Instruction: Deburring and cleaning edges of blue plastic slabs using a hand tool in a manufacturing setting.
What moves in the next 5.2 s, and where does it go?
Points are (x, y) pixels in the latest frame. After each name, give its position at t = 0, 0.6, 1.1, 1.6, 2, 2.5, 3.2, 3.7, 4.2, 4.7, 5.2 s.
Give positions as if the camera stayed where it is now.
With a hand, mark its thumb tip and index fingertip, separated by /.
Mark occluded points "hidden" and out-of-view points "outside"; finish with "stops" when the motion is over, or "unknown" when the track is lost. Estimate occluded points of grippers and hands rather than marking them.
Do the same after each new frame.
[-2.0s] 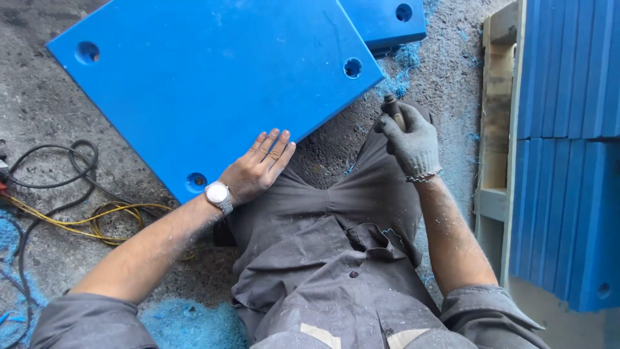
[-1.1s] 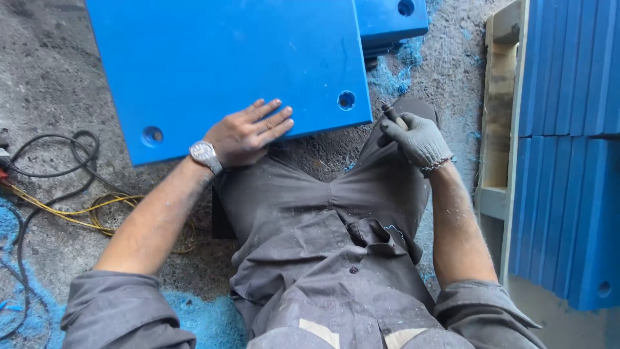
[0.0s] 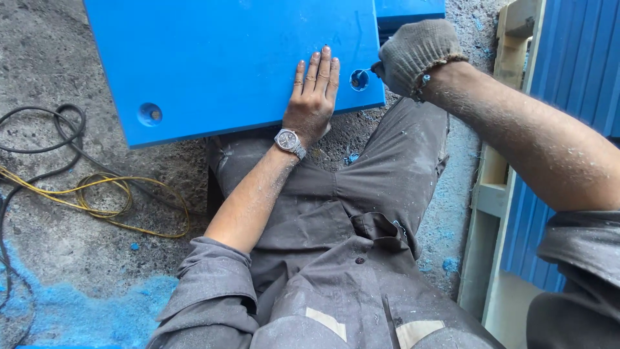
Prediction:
blue plastic slab with corner holes: (232, 39) (229, 38) (231, 34) (254, 26) (250, 32) (254, 37) (255, 36) (256, 33) (291, 44) (273, 34) (320, 113)
handheld deburring tool: (379, 69) (382, 51) (384, 35) (376, 65) (361, 109) (389, 19) (393, 33) (397, 44) (398, 146) (391, 140) (446, 228)
left hand: (320, 91)/(335, 59) (321, 89)/(330, 55) (316, 95)/(332, 65) (293, 151)/(306, 107) (180, 54)/(132, 43) (236, 74)/(158, 68) (237, 79)/(162, 72) (227, 75)/(164, 73) (320, 143)/(271, 141) (232, 102)/(221, 103) (233, 73)/(232, 65)
right hand: (384, 70)/(399, 62) (353, 66)/(375, 57) (374, 53)/(397, 45) (357, 73)/(357, 90) (360, 119)/(363, 118) (397, 26)/(400, 13) (376, 37)/(397, 33) (406, 45)/(419, 30) (382, 148)/(382, 152) (364, 147)/(377, 162) (423, 234)/(437, 236)

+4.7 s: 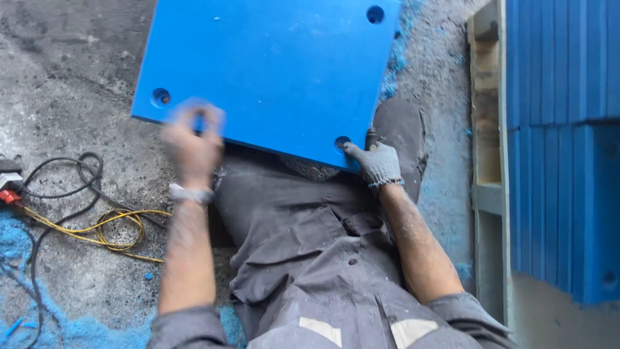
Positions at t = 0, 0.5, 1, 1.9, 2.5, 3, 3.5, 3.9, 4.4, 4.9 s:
blue plastic slab with corner holes: (269, 60) (314, 126) (409, 180) (605, 236) outside outside outside hidden hidden hidden
blue plastic slab with corner holes: outside outside outside outside outside outside outside (259, 19) (236, 52) (229, 56)
handheld deburring tool: (372, 139) (431, 218) (537, 324) (588, 312) outside outside (455, 200) (361, 112) (344, 87) (348, 98)
left hand: (216, 107)/(209, 110) (227, 90)/(227, 85) (399, 81)/(385, 89) (584, 214)/(556, 196) (511, 189)/(506, 195) (409, 53)/(422, 16) (369, 81)/(391, 51) (334, 123)/(324, 103) (313, 105)/(310, 109) (316, 106)/(310, 108)
right hand: (346, 146)/(363, 161) (407, 224)/(425, 228) (509, 318)/(525, 323) (559, 301)/(599, 309) (596, 281)/outside (619, 313)/outside (442, 198)/(447, 194) (355, 116)/(357, 106) (345, 88)/(355, 81) (354, 114)/(367, 117)

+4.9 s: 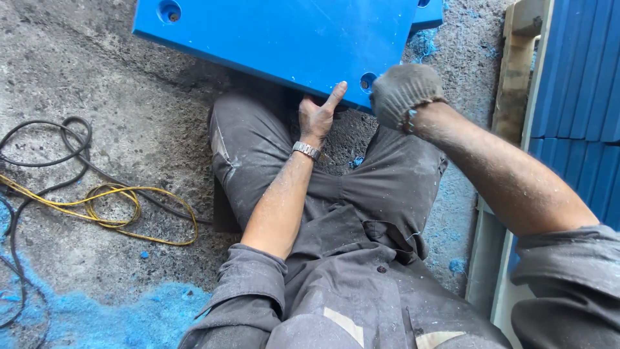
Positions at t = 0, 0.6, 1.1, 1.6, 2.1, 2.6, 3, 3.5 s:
blue plastic slab with corner holes: (276, 24) (280, 24) (284, 13) (325, 23) (314, 16) (297, 43) (291, 51) (290, 57)
handheld deburring tool: (382, 80) (385, 95) outside (408, 47) (356, 103) (363, 102) (350, 98) hidden
left hand: (345, 87)/(334, 88) (346, 87)/(336, 89) (326, 101)/(301, 101) (258, 28)/(227, 21) (330, 22)/outside (332, 122)/(318, 127) (324, 118)/(314, 117) (328, 119)/(318, 121)
right hand: (384, 98)/(398, 102) (388, 93)/(406, 83) outside (403, 60)/(411, 34) (361, 112)/(369, 88) (363, 109)/(372, 101) (357, 103)/(363, 87) (374, 141)/(367, 132)

